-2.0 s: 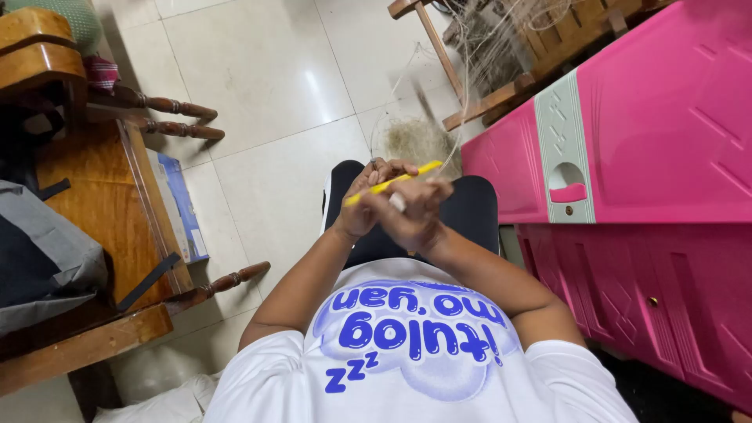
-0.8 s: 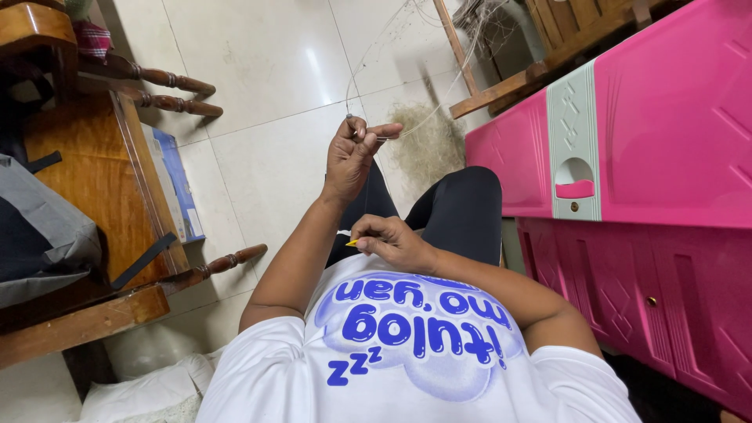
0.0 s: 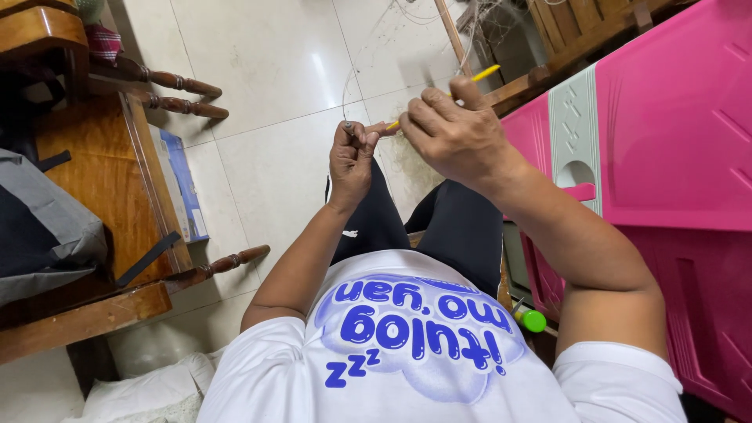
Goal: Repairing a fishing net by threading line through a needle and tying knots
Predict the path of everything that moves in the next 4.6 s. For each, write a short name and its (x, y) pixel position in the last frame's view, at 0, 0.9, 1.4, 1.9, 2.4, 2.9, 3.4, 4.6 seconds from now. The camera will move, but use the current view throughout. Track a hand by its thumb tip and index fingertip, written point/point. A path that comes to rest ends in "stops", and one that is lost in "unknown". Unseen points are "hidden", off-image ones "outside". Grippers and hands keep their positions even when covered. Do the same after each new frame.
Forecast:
yellow netting needle: (444, 99) (422, 85) (423, 87) (417, 98) (404, 134) (393, 164) (472, 194) (428, 155)
left hand: (374, 134)/(364, 141) (377, 141)/(365, 149) (382, 140)/(371, 149) (386, 143)/(374, 151) (384, 146)/(370, 152) (389, 137)/(376, 146) (381, 134)/(370, 144) (379, 136)/(369, 145)
right hand: (404, 106)/(413, 122) (387, 118)/(400, 126) (388, 118)/(398, 124) (396, 132)/(399, 138) (384, 174)/(381, 177) (387, 214)/(377, 209) (467, 198)/(464, 192) (411, 147)/(411, 142)

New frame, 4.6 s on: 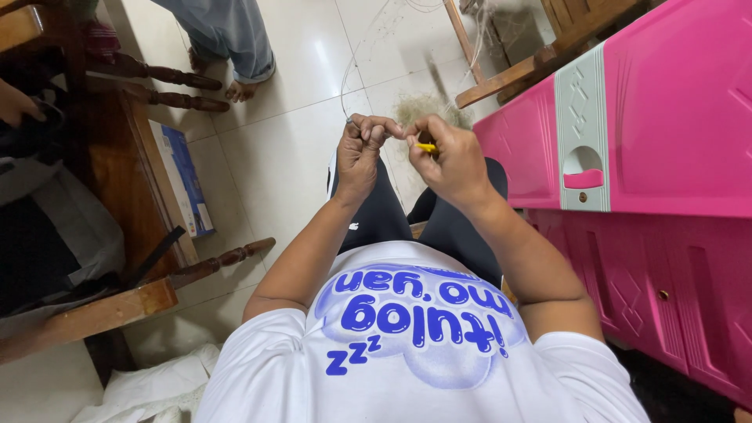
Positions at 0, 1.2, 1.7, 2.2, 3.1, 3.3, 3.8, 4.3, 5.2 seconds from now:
yellow netting needle: (427, 147) (423, 202) (429, 210) (472, 174) (487, 163) (484, 180) (493, 169) (460, 194) (405, 197)
left hand: (376, 127)/(367, 138) (380, 126)/(373, 137) (375, 124)/(370, 135) (375, 124)/(366, 133) (375, 126)/(359, 129) (371, 122)/(364, 131) (355, 126)/(362, 139) (387, 145)/(358, 144) (364, 123)/(364, 129)
right hand: (409, 139)/(409, 134) (410, 185)/(399, 180) (416, 191)/(406, 188) (457, 157)/(446, 151) (471, 143)/(462, 139) (462, 161)/(450, 159) (466, 147)/(459, 144) (420, 182)/(411, 178) (375, 206)/(366, 162)

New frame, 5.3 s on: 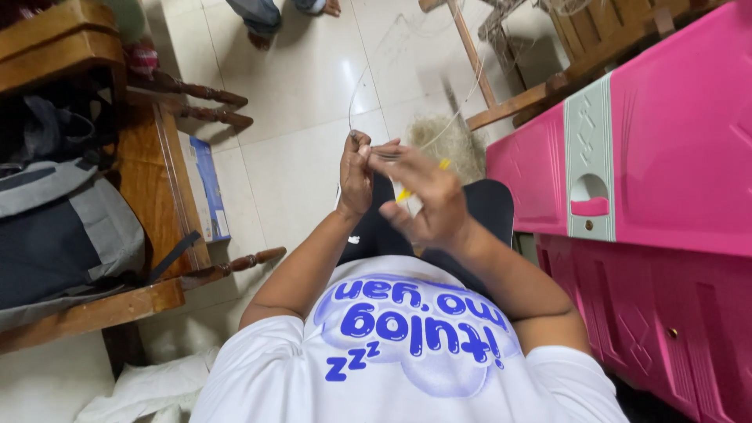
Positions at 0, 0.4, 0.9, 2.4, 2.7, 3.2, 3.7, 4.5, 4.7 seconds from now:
yellow netting needle: (421, 183) (456, 146) (439, 152) (433, 205) (416, 225) (436, 228) (415, 203) (390, 245) (386, 248)
left hand: (365, 143)/(365, 146) (371, 149)/(377, 150) (377, 156)/(384, 158) (376, 148)/(383, 154) (367, 140)/(379, 147) (357, 132)/(366, 140) (354, 134)/(360, 140) (349, 137)/(352, 146) (349, 137)/(352, 145)
right hand: (380, 210)/(365, 155) (416, 139)/(406, 123) (405, 148)/(406, 150) (413, 202)/(415, 179) (397, 224)/(390, 217) (413, 215)/(408, 214) (397, 203)/(388, 192) (371, 244)/(361, 245) (368, 248)/(358, 249)

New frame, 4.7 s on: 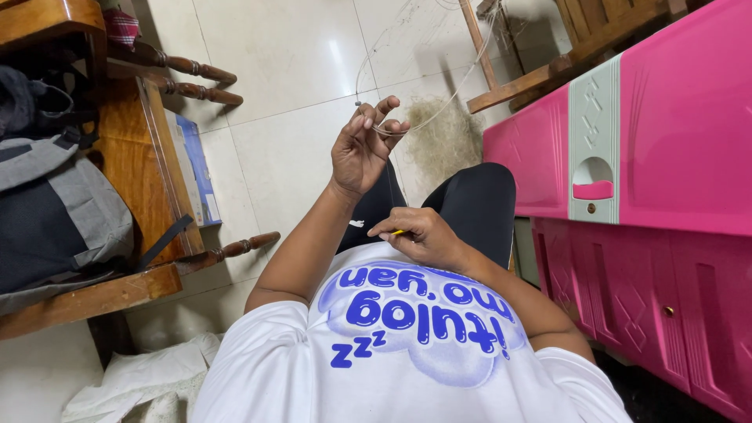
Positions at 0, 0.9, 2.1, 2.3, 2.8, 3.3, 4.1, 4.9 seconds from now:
yellow netting needle: (401, 233) (408, 231) (477, 207) (477, 207) (475, 207) (504, 205) (445, 160) (434, 162)
fishing net with white edge line: (381, 129) (388, 121) (393, 129) (394, 130) (389, 133) (386, 130) (409, 136) (412, 146)
left hand: (361, 117)/(364, 127) (391, 122)/(388, 111) (384, 122)/(391, 124) (384, 124)/(391, 126) (381, 125)/(389, 125) (375, 118)/(384, 120) (400, 130)/(409, 130) (403, 127)/(412, 129)
right hand: (381, 233)/(372, 233) (391, 230)/(380, 228) (454, 194)/(447, 188) (453, 195)/(445, 189) (452, 195)/(444, 189) (487, 186)/(484, 177) (414, 147)/(419, 129) (426, 142)/(432, 156)

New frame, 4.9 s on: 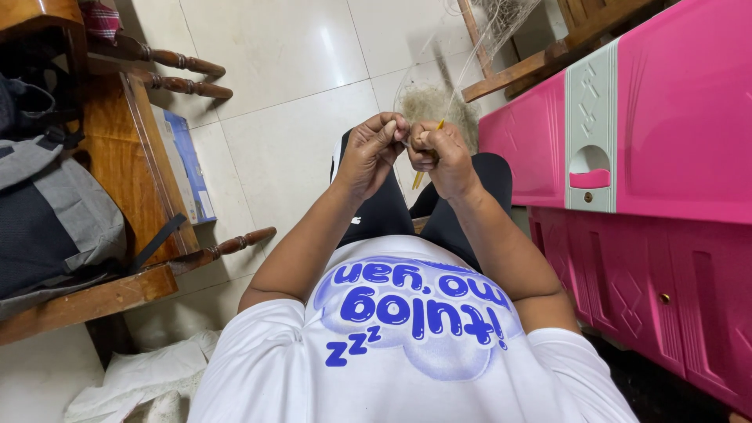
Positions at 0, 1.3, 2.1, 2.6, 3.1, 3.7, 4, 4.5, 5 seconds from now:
yellow netting needle: (429, 156) (433, 141) (437, 146) (422, 128) (426, 131) (427, 150) (420, 165) (425, 180) (420, 217)
fishing net with white edge line: (405, 140) (403, 127) (394, 120) (372, 107) (374, 111) (387, 124) (385, 134) (386, 133) (386, 141)
left hand: (396, 121)/(405, 122) (386, 117)/(399, 116) (367, 108)/(378, 107) (339, 92)/(349, 89) (367, 115)/(364, 93) (368, 112)/(377, 118) (361, 112)/(370, 118) (379, 121)/(369, 119) (374, 127)/(366, 121)
right hand: (421, 136)/(427, 150) (419, 114)/(413, 122) (416, 117)/(416, 114) (392, 101)/(394, 98) (390, 111)/(393, 104) (402, 123)/(402, 122) (394, 141)/(397, 143) (412, 175)/(410, 163) (407, 212)/(392, 199)

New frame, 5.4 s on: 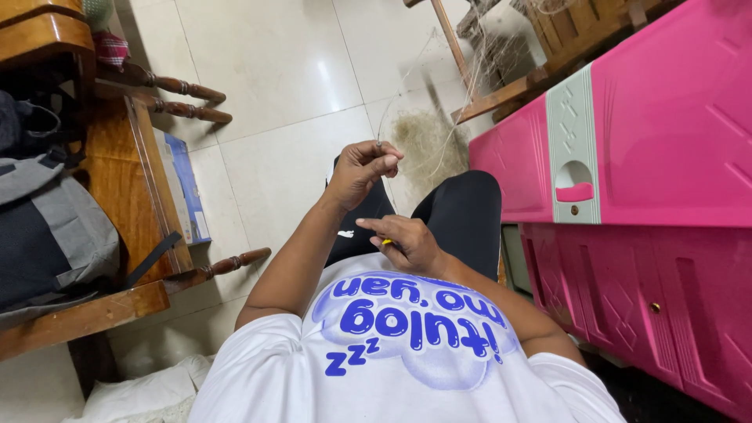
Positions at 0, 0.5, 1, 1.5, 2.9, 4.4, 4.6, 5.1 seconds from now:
yellow netting needle: (387, 242) (386, 250) (394, 256) (389, 256) (370, 260) (374, 256) stops
fishing net with white edge line: (387, 153) (375, 167) (375, 154) (367, 160) (363, 167) stops
left hand: (396, 160)/(397, 152) (376, 156)/(377, 155) (383, 152)/(382, 148) (365, 148)/(368, 153) (361, 187)/(352, 172) (362, 175)/(349, 165) stops
right hand: (372, 237)/(359, 221) (372, 244)/(356, 233) (375, 247)/(359, 239) (371, 246)/(352, 240) (356, 250)/(337, 245) (358, 243)/(339, 240) stops

